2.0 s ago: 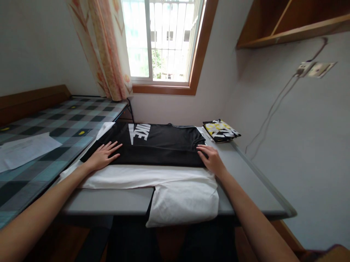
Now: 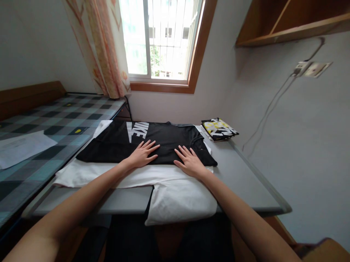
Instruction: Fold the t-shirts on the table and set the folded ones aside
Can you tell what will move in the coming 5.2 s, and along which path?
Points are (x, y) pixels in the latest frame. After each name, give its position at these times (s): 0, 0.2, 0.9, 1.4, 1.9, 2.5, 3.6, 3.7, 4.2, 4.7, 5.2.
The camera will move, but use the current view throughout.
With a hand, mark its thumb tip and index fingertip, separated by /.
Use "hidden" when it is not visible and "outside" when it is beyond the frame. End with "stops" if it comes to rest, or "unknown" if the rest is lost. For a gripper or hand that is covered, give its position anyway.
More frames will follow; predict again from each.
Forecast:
black Nike t-shirt: (154, 142) (154, 142) (154, 142) (153, 144) (153, 144) (152, 149) stops
left hand: (156, 156)/(159, 146) (137, 151)/(138, 142) (113, 156)/(116, 150) (97, 163)/(101, 162) (87, 162)/(94, 163) (110, 157)/(111, 153) (161, 149)/(162, 143) (161, 149)/(162, 143) unknown
right hand: (174, 162)/(175, 150) (188, 159)/(188, 149) (193, 157)/(192, 149) (205, 165)/(202, 163) (211, 164)/(206, 166) (201, 162)/(198, 162) (183, 125)/(187, 121) (183, 125)/(187, 121) unknown

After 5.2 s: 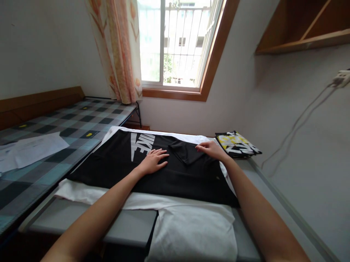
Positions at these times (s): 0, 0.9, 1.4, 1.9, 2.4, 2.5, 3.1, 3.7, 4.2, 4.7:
left hand: (167, 163)/(170, 156) (166, 155)/(169, 151) (185, 149)/(185, 146) (182, 151)/(185, 145) (183, 150)/(181, 143) (182, 150)/(180, 142) (168, 143)/(169, 140) (137, 136)/(139, 133) (119, 135)/(121, 134) (111, 135)/(112, 134)
right hand: (196, 148)/(196, 151) (208, 148)/(208, 145) (208, 150)/(205, 147) (197, 151)/(195, 148) (200, 151)/(199, 148) (200, 151)/(199, 148) (200, 152)/(199, 148) (200, 152)/(199, 148) (200, 151)/(199, 147) (202, 147)/(201, 143)

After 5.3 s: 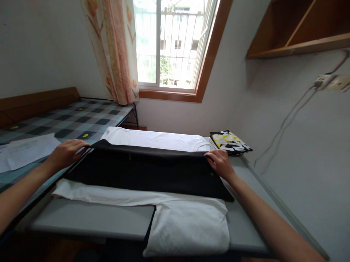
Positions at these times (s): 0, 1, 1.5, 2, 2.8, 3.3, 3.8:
left hand: (87, 149)/(92, 148) (94, 164)/(104, 161) (89, 165)/(93, 165) (90, 167)/(96, 167) (87, 170)/(95, 168) (84, 169)/(91, 167) (129, 161)/(131, 156)
right hand: (208, 156)/(204, 155) (180, 163)/(176, 162) (181, 170)/(176, 167) (214, 171)/(210, 165) (214, 172)/(211, 173) (215, 173)/(211, 173) (198, 158)/(194, 154)

